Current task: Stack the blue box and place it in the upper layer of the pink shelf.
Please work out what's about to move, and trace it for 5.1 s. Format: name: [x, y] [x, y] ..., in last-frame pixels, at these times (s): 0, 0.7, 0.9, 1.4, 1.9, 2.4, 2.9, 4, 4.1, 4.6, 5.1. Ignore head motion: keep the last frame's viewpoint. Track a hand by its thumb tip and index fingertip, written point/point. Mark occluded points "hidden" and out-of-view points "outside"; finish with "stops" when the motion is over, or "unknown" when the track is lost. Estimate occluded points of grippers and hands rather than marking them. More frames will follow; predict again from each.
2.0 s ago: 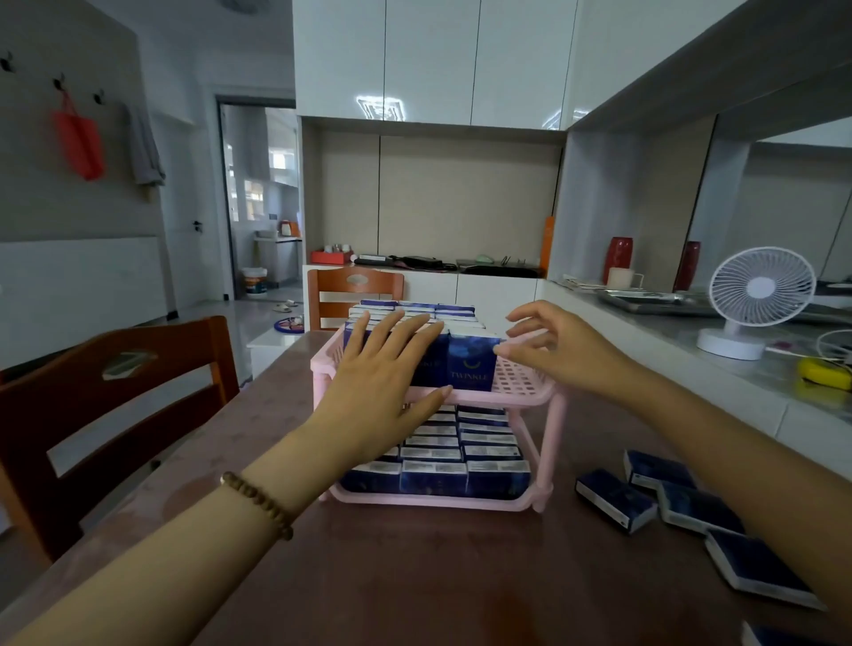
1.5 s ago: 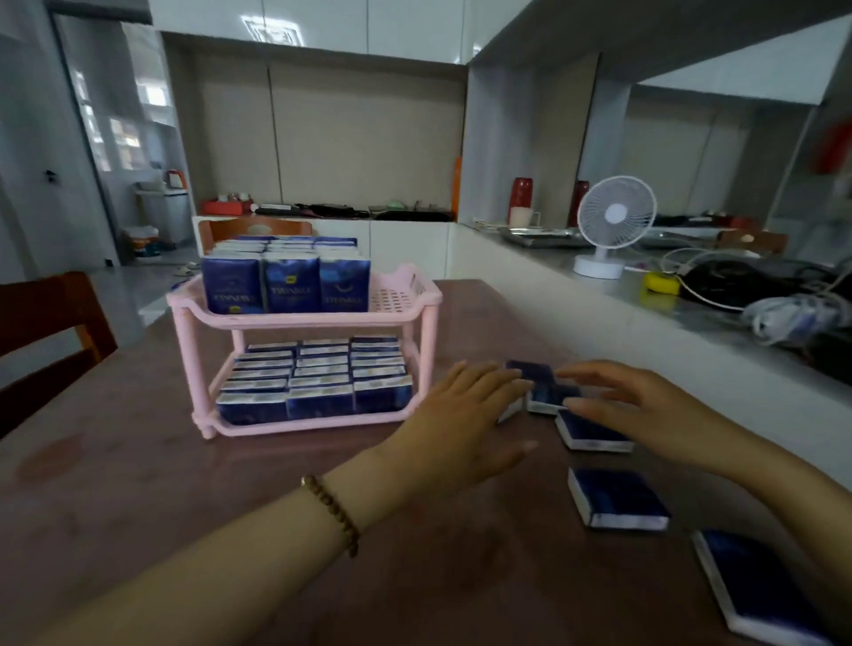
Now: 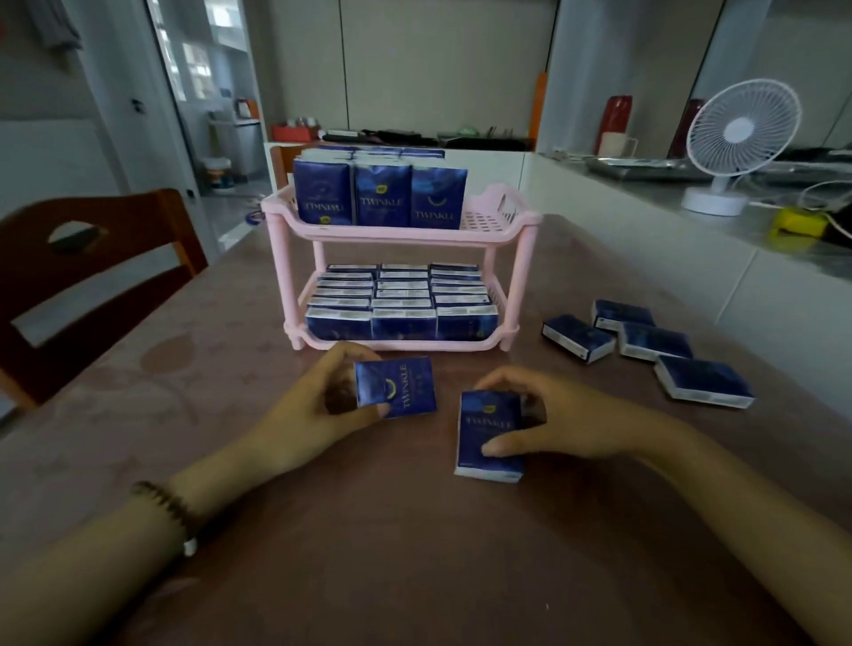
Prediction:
blue tissue pack: [395, 386] [390, 357] [417, 383] [441, 355] [483, 148] [487, 151] [466, 166] hidden hidden hidden hidden
blue tissue pack: [490, 434] [433, 397] [434, 431] [448, 410] [506, 145] [487, 149] [466, 179] stops
blue tissue pack: [578, 337] [578, 337] [578, 337] [578, 337] [578, 337] [578, 337] [578, 337] [578, 337] [578, 337] [583, 374] [445, 412]
blue tissue pack: [655, 342] [655, 342] [655, 342] [655, 342] [655, 342] [655, 342] [655, 342] [655, 342] [655, 342] [645, 368] [515, 395]
blue tissue pack: [703, 382] [703, 382] [703, 382] [703, 382] [703, 382] [703, 382] [703, 382] [703, 382] [703, 382] [690, 412] [542, 445]
left hand: [386, 409]/[380, 369] [426, 405]/[383, 353] [434, 418]/[432, 366] [435, 415]/[435, 365] [461, 122]/[458, 94] [439, 172]/[435, 146] [441, 172]/[439, 144] [653, 319]/[659, 279] [633, 343]/[632, 310] [616, 389]/[625, 360] [476, 439]/[470, 388]
right hand: [479, 444]/[464, 394] [447, 426]/[454, 360] [446, 428]/[447, 341] [462, 415]/[462, 354] [519, 156]/[508, 114] [494, 150]/[495, 121] [465, 186]/[462, 158] [703, 308]/[683, 290] [705, 325]/[686, 312] [672, 382]/[649, 352] [515, 408]/[500, 361]

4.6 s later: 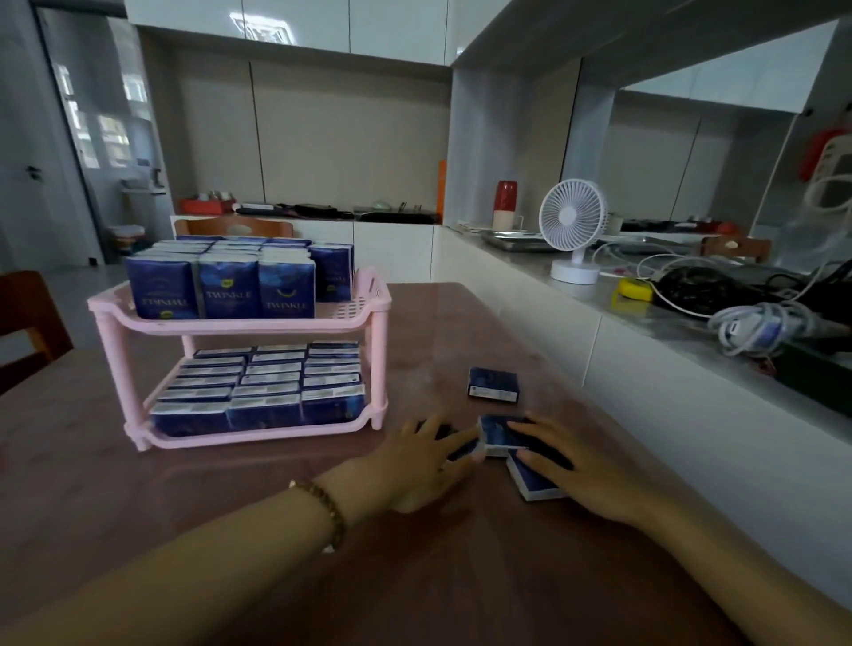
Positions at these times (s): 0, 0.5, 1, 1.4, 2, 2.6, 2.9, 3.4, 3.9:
blue tissue pack: [455, 444] [306, 504] [288, 492] [281, 487] [306, 445] [308, 389] [309, 270] [350, 246] [339, 255]
blue tissue pack: [505, 434] [371, 479] [374, 480] [317, 495] [297, 495] [302, 423] [304, 290] [349, 247] [332, 277]
blue tissue pack: [539, 476] [382, 535] [379, 542] [379, 542] [379, 542] [379, 542] [379, 542] hidden hidden
left hand: [471, 460]/[483, 429] [314, 539]/[323, 478] [271, 508]/[263, 476] [270, 469]/[294, 447] [302, 492]/[301, 434] [286, 427]/[285, 377] [294, 297]/[294, 246] [271, 278]/[286, 244] [274, 280]/[285, 251]
right hand: [518, 449]/[503, 419] [354, 498]/[355, 445] [362, 477]/[380, 454] [334, 486]/[340, 451] [314, 492]/[311, 446] [324, 427]/[325, 368] [329, 294]/[328, 242] [366, 241]/[365, 217] [340, 273]/[341, 249]

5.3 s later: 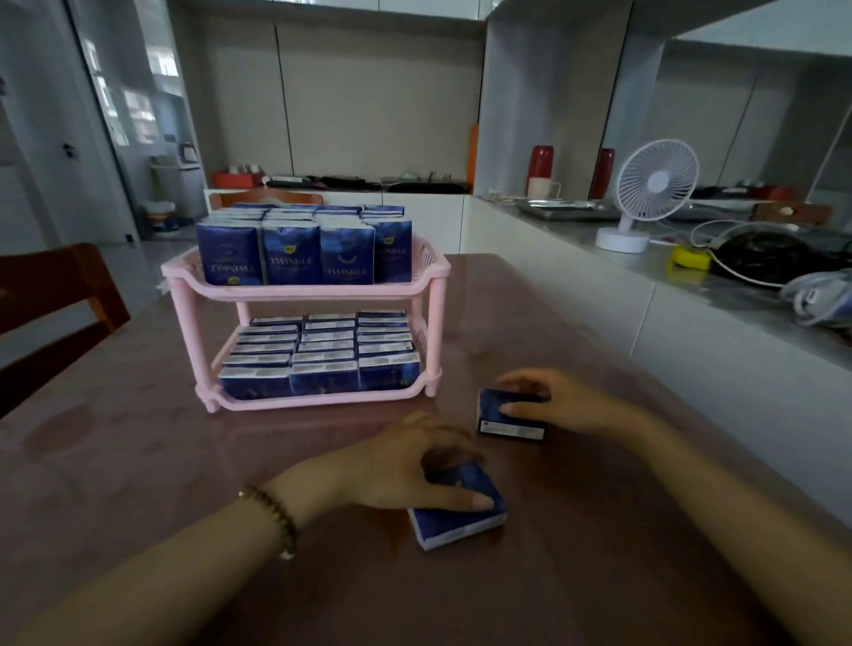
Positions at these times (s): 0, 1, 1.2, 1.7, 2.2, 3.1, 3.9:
blue tissue pack: [457, 507] [411, 412] [427, 408] [417, 327] [397, 195] hidden hidden
blue tissue pack: [513, 414] [433, 452] [434, 456] [444, 366] [412, 235] [398, 258] [413, 266]
left hand: [487, 497]/[490, 460] [427, 408]/[422, 394] [427, 423]/[421, 404] [392, 317]/[392, 278] [350, 256]/[347, 215] [271, 240]/[257, 222] [264, 181]/[255, 172]
right hand: [498, 408]/[492, 386] [434, 446]/[454, 402] [431, 455]/[444, 389] [445, 368]/[441, 314] [410, 219]/[413, 191] [369, 239]/[373, 241] [345, 191]/[371, 180]

